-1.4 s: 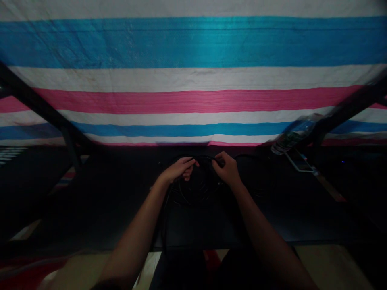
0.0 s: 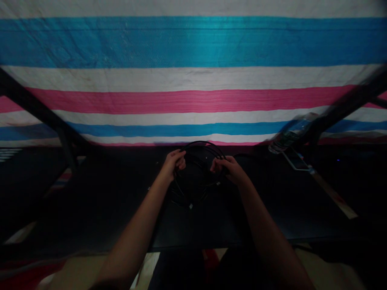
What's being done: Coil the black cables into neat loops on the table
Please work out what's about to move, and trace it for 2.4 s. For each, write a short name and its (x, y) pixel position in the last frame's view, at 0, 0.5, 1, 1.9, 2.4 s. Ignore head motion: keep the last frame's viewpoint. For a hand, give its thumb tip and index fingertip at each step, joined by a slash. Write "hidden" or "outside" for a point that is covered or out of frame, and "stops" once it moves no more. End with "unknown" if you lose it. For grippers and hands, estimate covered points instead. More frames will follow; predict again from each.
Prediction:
black cable: (200, 171) (201, 174) (206, 168) (257, 176) (252, 174)
left hand: (188, 152)/(179, 158) (190, 158)/(187, 161) (186, 153)/(182, 158) (239, 172)/(232, 161) (243, 187)/(242, 172)
right hand: (215, 161)/(217, 167) (216, 160)/(218, 164) (225, 155)/(225, 158) (268, 165)/(267, 159) (264, 164)/(261, 157)

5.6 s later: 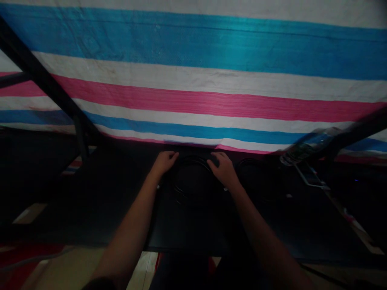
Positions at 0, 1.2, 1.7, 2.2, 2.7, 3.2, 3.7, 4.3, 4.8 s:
black cable: (192, 177) (201, 165) (197, 167) (195, 165) (196, 180) (200, 189) (196, 191) (203, 182) (197, 186)
left hand: (179, 155)/(178, 161) (181, 150)/(176, 164) (185, 161)/(184, 155) (184, 148)/(179, 153) (188, 149)/(192, 155) (194, 162)/(197, 165) (190, 164)/(193, 161) (192, 165)/(192, 165) (190, 153)/(191, 144)

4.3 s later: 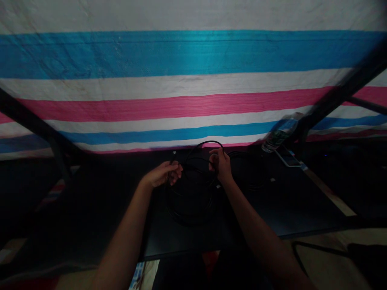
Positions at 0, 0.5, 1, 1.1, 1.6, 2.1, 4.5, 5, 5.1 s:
black cable: (193, 182) (189, 187) (188, 197) (187, 207) (206, 223) (188, 261) (223, 241) (184, 217) (182, 222)
left hand: (179, 167)/(180, 168) (175, 156)/(177, 147) unknown
right hand: (220, 147)/(211, 153) (205, 159)/(200, 160) (213, 163)/(210, 164) (217, 167)/(214, 168) (234, 219)/(239, 228) (248, 237)/(256, 238) (253, 251)/(277, 253) (260, 213)/(278, 224) (271, 209)/(287, 221)

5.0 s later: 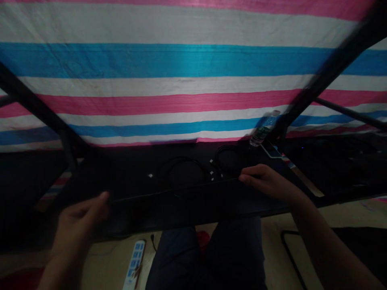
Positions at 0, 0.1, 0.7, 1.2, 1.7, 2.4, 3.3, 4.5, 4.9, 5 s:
black cable: (178, 189) (177, 194) (184, 190) (184, 177) (192, 174) (201, 176) (200, 172) (207, 169) (223, 169) (217, 168)
right hand: (236, 181)/(250, 191) (243, 178)/(257, 189) (272, 171)/(277, 177) (268, 177)/(275, 186) unknown

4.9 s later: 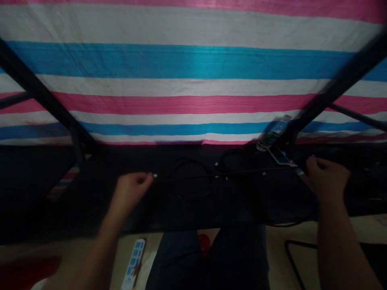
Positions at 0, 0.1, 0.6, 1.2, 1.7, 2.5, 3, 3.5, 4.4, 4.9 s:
black cable: (230, 173) (224, 171) (195, 175) (193, 176) (181, 179) (180, 206) (175, 230) (193, 195) (218, 207) (183, 236)
left hand: (153, 175)/(146, 188) (151, 175)/(142, 189) (152, 174)/(147, 189) (147, 177)/(141, 189) (106, 174)/(103, 188) (161, 187)/(165, 190) (194, 214)/(205, 201) unknown

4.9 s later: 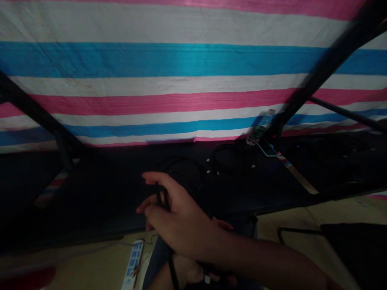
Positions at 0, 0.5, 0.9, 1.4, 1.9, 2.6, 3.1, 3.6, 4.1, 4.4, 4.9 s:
black cable: (172, 230) (189, 203) (178, 209) (184, 194) (189, 174) (198, 165) (228, 155) (233, 157) (230, 157) stops
black cable: (183, 171) (183, 171) (183, 171) (183, 171) (183, 171) (183, 171) (183, 171) (183, 171) (183, 171) (181, 175) (173, 169)
left hand: (216, 222)/(224, 234) (170, 215)/(164, 197) (161, 195)/(165, 185) (160, 170)/(164, 172) (165, 168)/(162, 167) (181, 157)/(178, 156) (213, 151)/(209, 145) (225, 161)/(218, 151) (183, 158)/(183, 152) (176, 161)/(177, 157) (170, 152)/(170, 151)
right hand: (143, 210)/(142, 176) (197, 186)/(200, 146) (200, 187)/(194, 175) (205, 168)/(201, 178) (212, 163)/(208, 164) (217, 156)/(222, 151) (244, 152)/(246, 144) (246, 152)/(246, 147) (241, 151)/(240, 148) (217, 161)/(217, 158) (182, 158)/(183, 155)

